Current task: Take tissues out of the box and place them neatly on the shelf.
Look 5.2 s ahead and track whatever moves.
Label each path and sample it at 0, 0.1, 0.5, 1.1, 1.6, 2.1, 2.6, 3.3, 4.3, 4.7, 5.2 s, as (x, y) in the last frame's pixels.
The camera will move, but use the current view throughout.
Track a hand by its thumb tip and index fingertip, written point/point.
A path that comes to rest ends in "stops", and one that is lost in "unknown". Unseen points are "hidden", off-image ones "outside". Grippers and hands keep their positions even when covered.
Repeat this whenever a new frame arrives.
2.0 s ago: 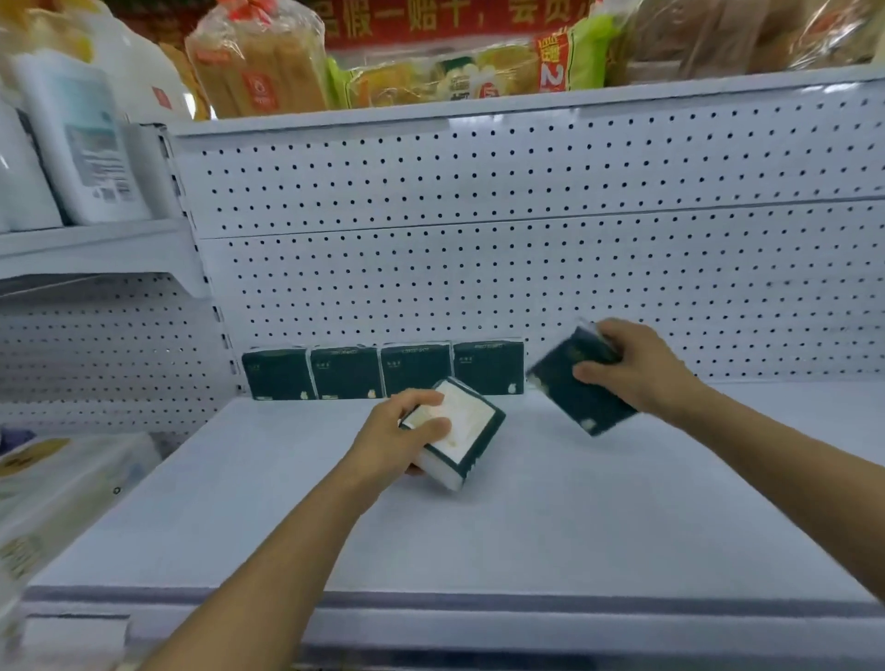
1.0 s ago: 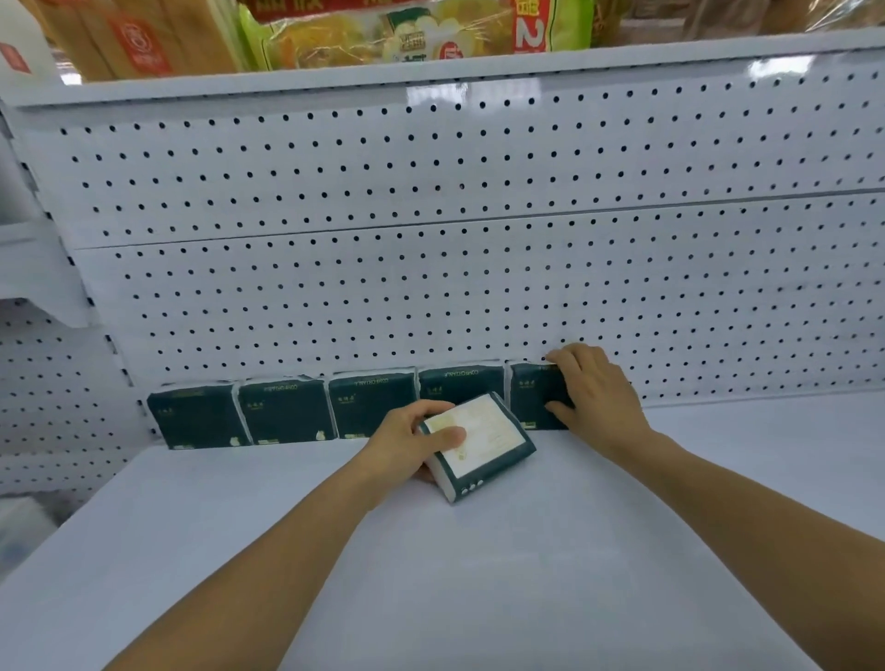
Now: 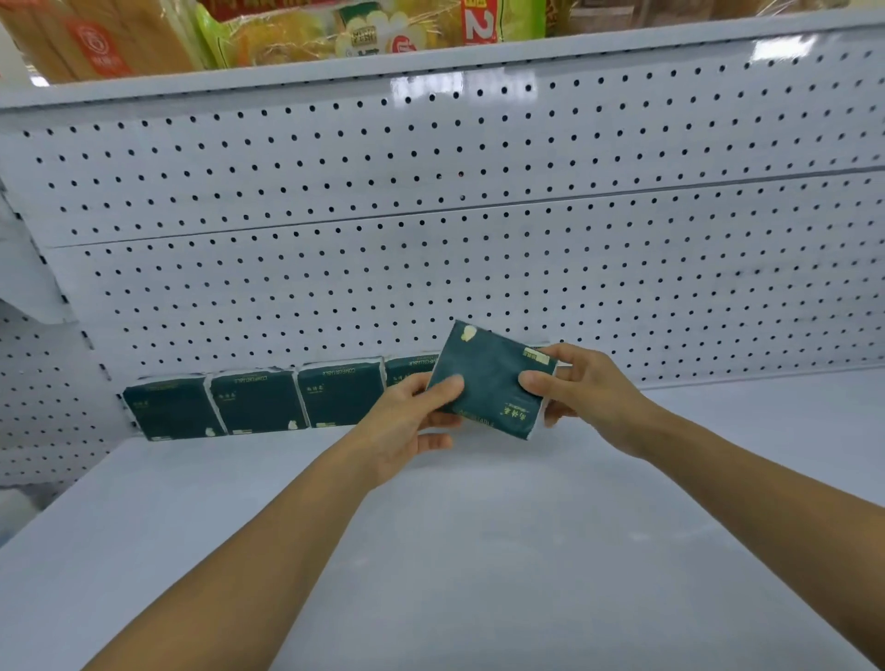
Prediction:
dark green tissue pack: (491, 379) (494, 369) (558, 437) (614, 377) (596, 370) (603, 366) stops
left hand: (459, 375)/(465, 387) (482, 389)/(477, 383) (559, 418)/(548, 398) (491, 420)/(489, 351) (490, 416)/(488, 354) (489, 384)/(445, 306) outside/(28, 624) outside outside outside outside
right hand: (521, 379)/(522, 366) (523, 395)/(528, 379) (549, 437)/(546, 396) (620, 376)/(612, 345) (599, 375)/(596, 342) (520, 372)/(529, 308) outside/(188, 566) outside outside outside outside

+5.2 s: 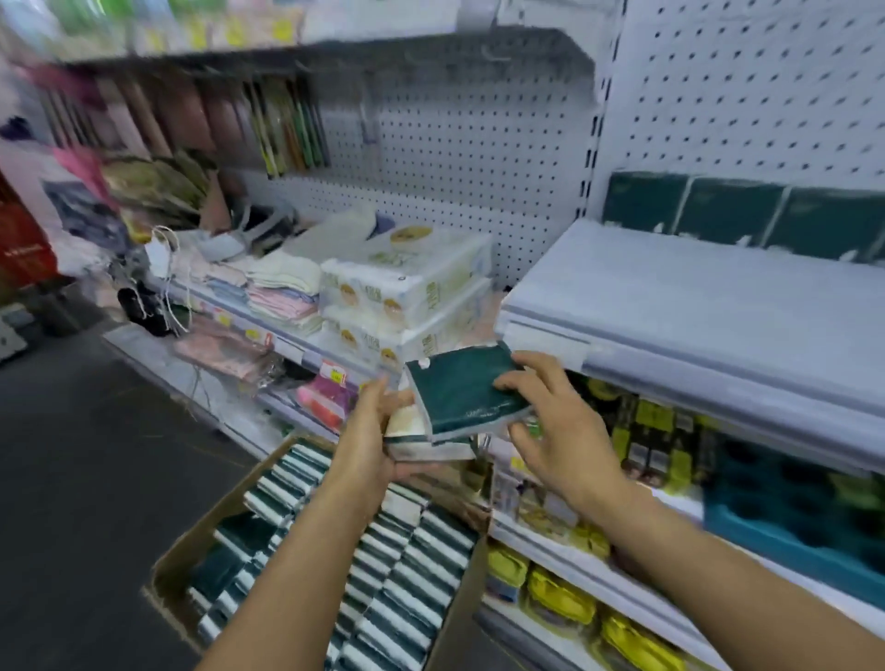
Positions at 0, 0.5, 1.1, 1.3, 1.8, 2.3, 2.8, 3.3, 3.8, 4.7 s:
dark green tissue pack: (467, 389) outside outside outside outside outside outside stops
dark green tissue pack: (422, 436) outside outside outside outside outside outside outside outside outside
left hand: (396, 379)/(424, 395) outside/(877, 318) outside outside outside outside outside outside outside outside
right hand: (512, 426)/(496, 381) outside outside outside outside outside outside outside outside outside

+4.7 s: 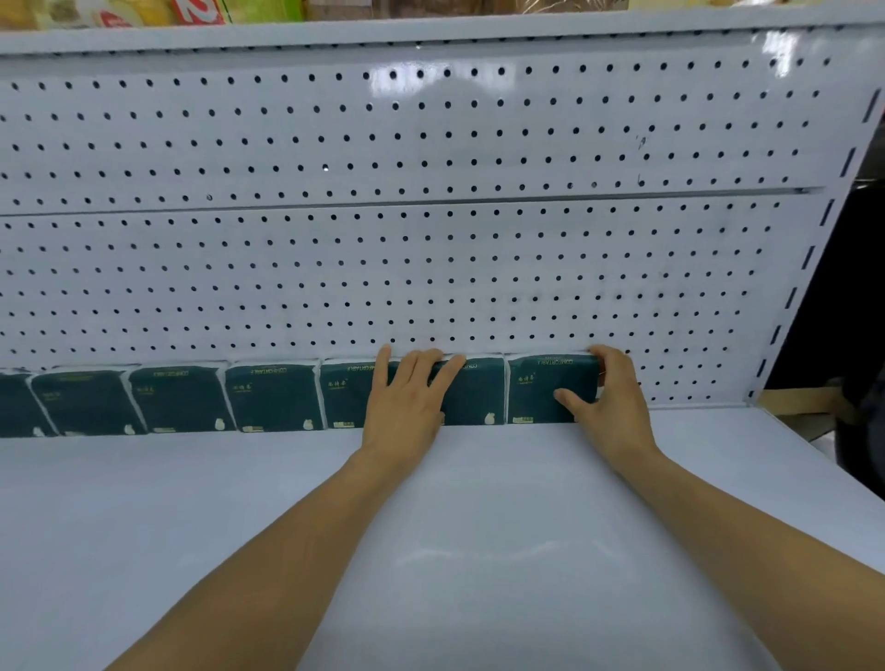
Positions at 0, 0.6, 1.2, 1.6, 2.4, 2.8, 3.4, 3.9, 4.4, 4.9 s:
left hand: (429, 425)/(446, 360) (284, 488)/(247, 392) unknown
right hand: (561, 390)/(590, 351) (339, 467)/(370, 379) unknown

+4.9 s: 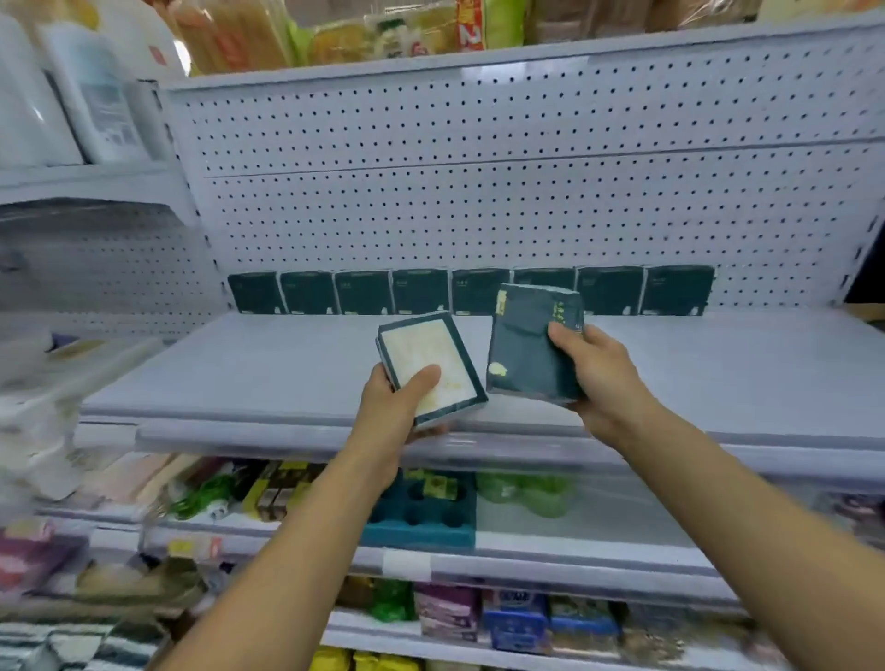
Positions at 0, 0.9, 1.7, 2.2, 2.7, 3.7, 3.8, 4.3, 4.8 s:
dark green tissue pack: (534, 343) (751, 329) (757, 284) (762, 276) (767, 266) hidden hidden hidden hidden
dark green tissue pack: (430, 368) (612, 314) (674, 306) (676, 311) (607, 283) (316, 337) (296, 335) (255, 308) (260, 300)
left hand: (435, 370)/(417, 359) (617, 310)/(589, 296) (675, 299)/(659, 287) (670, 295)/(652, 284) (553, 252)/(574, 281) (313, 323)/(314, 308) (288, 311)/(282, 286) (248, 318)/(226, 296) (253, 313)/(248, 291)
right hand: (549, 326)/(544, 327) (737, 335)/(745, 305) (755, 292)/(759, 267) (750, 276)/(761, 248) (632, 290)/(631, 275) (332, 326)/(332, 310) (314, 325)/(314, 307) (262, 302)/(266, 282) (274, 308)/(274, 286)

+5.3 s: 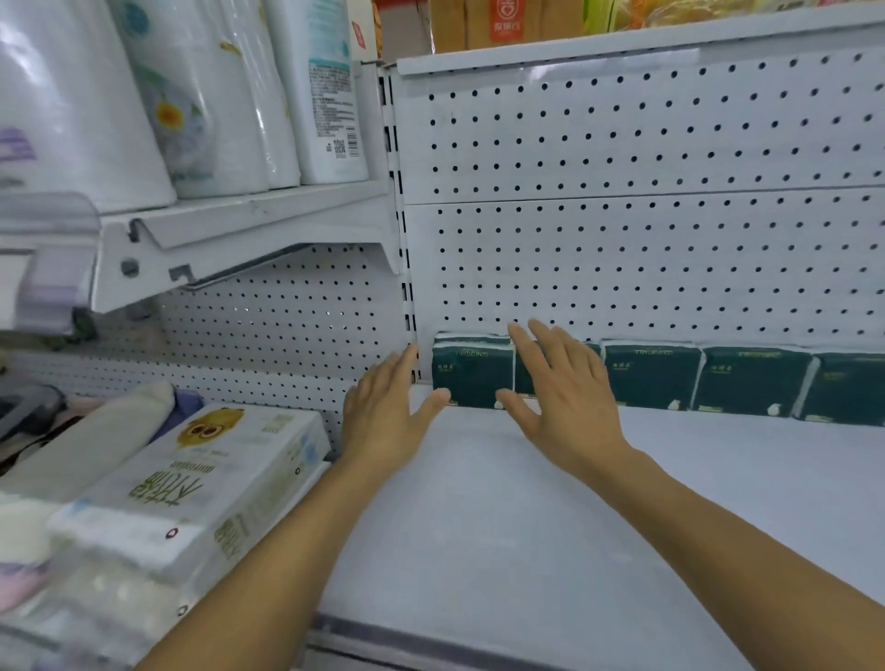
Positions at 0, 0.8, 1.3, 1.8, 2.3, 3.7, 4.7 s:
dark green tissue pack: hidden hidden hidden hidden outside (367, 593) (573, 424)
dark green tissue pack: hidden hidden hidden hidden outside outside (430, 434)
left hand: (443, 385)/(408, 339) outside outside outside outside (282, 664)/(292, 617) (424, 442)/(392, 390)
right hand: (502, 385)/(518, 327) outside outside outside outside (384, 660)/(396, 637) (573, 438)/(566, 382)

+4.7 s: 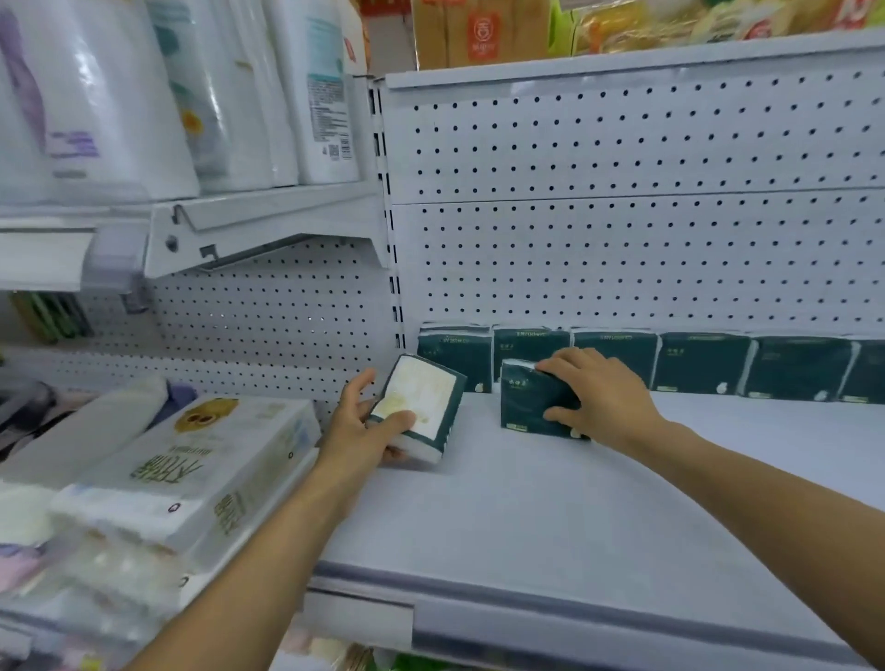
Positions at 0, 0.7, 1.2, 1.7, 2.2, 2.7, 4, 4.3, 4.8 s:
dark green tissue pack: (543, 400) (527, 364) (534, 360) (534, 360) (534, 360) (534, 360) (534, 360) hidden hidden
dark green tissue pack: (416, 407) (442, 391) (489, 380) (569, 414) (649, 386) (619, 366) (570, 484) hidden hidden
left hand: (410, 413)/(382, 369) (416, 390)/(416, 369) (434, 364)/(448, 383) (536, 429)/(528, 409) (522, 386)/(502, 323) (517, 378)/(512, 320) outside outside outside
right hand: (543, 411)/(538, 362) (512, 405)/(499, 336) (506, 381)/(507, 376) (561, 436)/(578, 340) (660, 387)/(701, 403) (629, 370)/(659, 358) outside outside outside

